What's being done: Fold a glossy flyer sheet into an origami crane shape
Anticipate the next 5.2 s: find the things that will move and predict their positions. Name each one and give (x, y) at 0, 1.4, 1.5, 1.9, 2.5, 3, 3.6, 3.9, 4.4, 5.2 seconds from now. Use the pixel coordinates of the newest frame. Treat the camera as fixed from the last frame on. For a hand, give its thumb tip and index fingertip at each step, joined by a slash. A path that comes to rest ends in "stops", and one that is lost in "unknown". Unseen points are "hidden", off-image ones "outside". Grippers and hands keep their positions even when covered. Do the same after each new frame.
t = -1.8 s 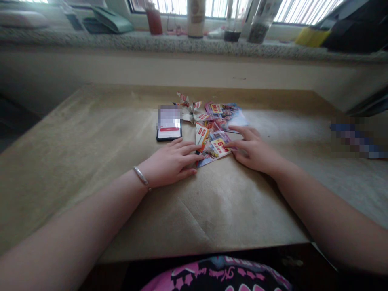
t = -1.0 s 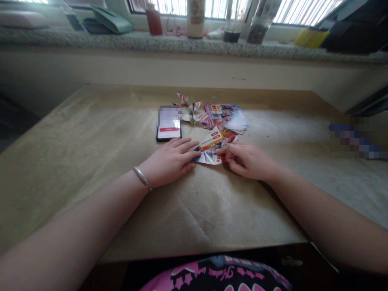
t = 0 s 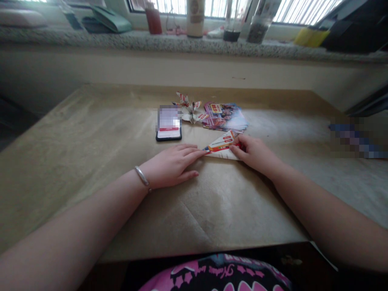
left hand: (198, 172)/(206, 152) (201, 174)/(209, 157) (201, 174)/(208, 157) (200, 171)/(207, 157) (199, 166)/(209, 159) (200, 167)/(209, 159) (201, 166)/(209, 159) (200, 166)/(206, 161) (198, 165)/(204, 161) (191, 162)/(196, 162)
right hand: (231, 147)/(234, 151) (214, 150)/(217, 152) (214, 151)/(217, 153) (214, 151)/(218, 153) (215, 150)/(218, 152) (212, 152)/(216, 154) stops

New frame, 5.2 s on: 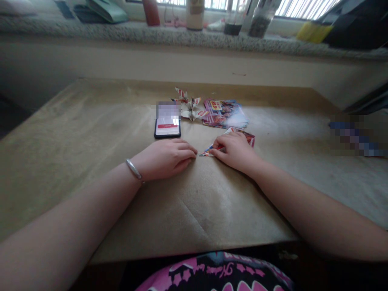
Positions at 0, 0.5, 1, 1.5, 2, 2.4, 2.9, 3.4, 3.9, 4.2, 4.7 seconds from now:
glossy printed flyer sheet: (226, 139) (226, 139) (219, 138) (217, 139) (217, 139) (218, 138) (218, 138) (218, 138) (217, 140) stops
left hand: (191, 160)/(196, 160) (196, 165)/(202, 157) (197, 165)/(200, 160) (193, 163)/(200, 161) (193, 163)/(201, 161) stops
right hand: (210, 150)/(215, 152) (211, 150)/(209, 150) (209, 158)/(206, 158) (211, 159)/(208, 160) (212, 160)/(203, 159) (212, 161)/(202, 159) (211, 162)/(199, 159) (214, 161)/(202, 159) (219, 161)/(207, 160) (222, 161)/(211, 160) (228, 160)/(218, 160)

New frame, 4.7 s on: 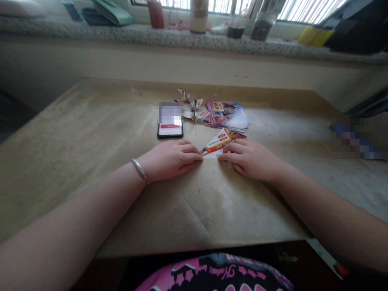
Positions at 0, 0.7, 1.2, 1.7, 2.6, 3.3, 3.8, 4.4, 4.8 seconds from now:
glossy printed flyer sheet: (219, 143) (221, 144) (222, 144) (223, 145) (224, 145) (225, 144) (217, 146) (206, 148) (207, 150)
left hand: (194, 165)/(202, 161) (194, 164)/(202, 161) (194, 164)/(202, 161) (193, 164)/(202, 161) (193, 162)/(196, 164) (191, 162)/(192, 165) (193, 160)/(201, 160) (190, 163)/(202, 155) (193, 171)/(205, 156)
right hand: (229, 160)/(220, 160) (237, 160)/(226, 160) (242, 161)/(231, 161) (251, 161)/(237, 160) (259, 161)/(243, 160) (258, 158)/(249, 159) (234, 152)/(233, 147) (220, 144)/(215, 139) (219, 148)/(215, 141)

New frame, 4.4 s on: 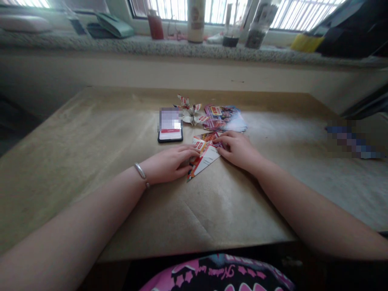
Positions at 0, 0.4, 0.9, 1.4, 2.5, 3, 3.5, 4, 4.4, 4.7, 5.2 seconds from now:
glossy printed flyer sheet: (205, 152) (206, 153) (210, 152) (211, 155) (207, 158) (205, 156) (203, 154) (202, 144) stops
left hand: (190, 167)/(201, 158) (192, 174)/(205, 159) (194, 178)/(205, 160) (199, 172)/(210, 161) (203, 169)/(207, 142) (187, 154)/(195, 151) (184, 153)/(192, 152) (180, 155)/(178, 157) (185, 148)/(183, 146) (187, 149)/(188, 139) (181, 149)/(184, 146)
right hand: (218, 147)/(213, 143) (218, 152)/(214, 144) (228, 142)/(229, 158) (221, 167)/(214, 147) (215, 156)/(207, 145) (215, 157)/(205, 147) (215, 169)/(208, 163) (223, 154)/(220, 155) (220, 148)/(225, 152) (218, 149)/(221, 145) (227, 150)/(222, 148)

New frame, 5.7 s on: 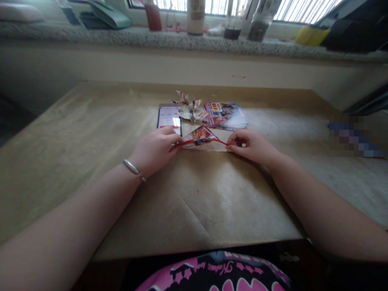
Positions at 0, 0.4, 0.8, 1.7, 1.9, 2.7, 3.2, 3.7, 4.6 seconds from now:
glossy printed flyer sheet: (203, 140) (203, 148) (203, 146) (201, 142) (201, 141) (198, 138) stops
left hand: (179, 145)/(180, 146) (182, 150)/(184, 153) (190, 159)/(192, 156) (193, 165)/(199, 158) (194, 168)/(199, 158) (193, 155)/(189, 160) (193, 149)/(186, 157) (188, 148)/(182, 152) (191, 158)/(191, 153)
right hand: (228, 147)/(229, 148) (228, 157)/(226, 160) (226, 155)/(223, 158) (220, 155)/(217, 158) (220, 155)/(217, 158) (218, 156)/(214, 158) (217, 151)/(211, 153) (214, 153)/(208, 152) (212, 151)/(206, 151)

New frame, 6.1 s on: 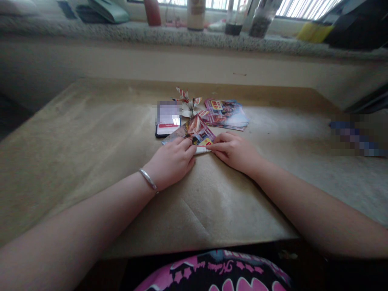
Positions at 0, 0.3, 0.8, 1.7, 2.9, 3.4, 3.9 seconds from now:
left hand: (196, 158)/(196, 151) (197, 157)/(200, 150) (198, 157)/(200, 150) (199, 159)/(204, 148) (199, 164)/(207, 151) stops
right hand: (212, 150)/(206, 149) (217, 149)/(214, 148) (221, 148)/(216, 150) (219, 150)/(213, 152) (224, 151)/(216, 153) (233, 149)/(220, 152) (238, 147)/(228, 151)

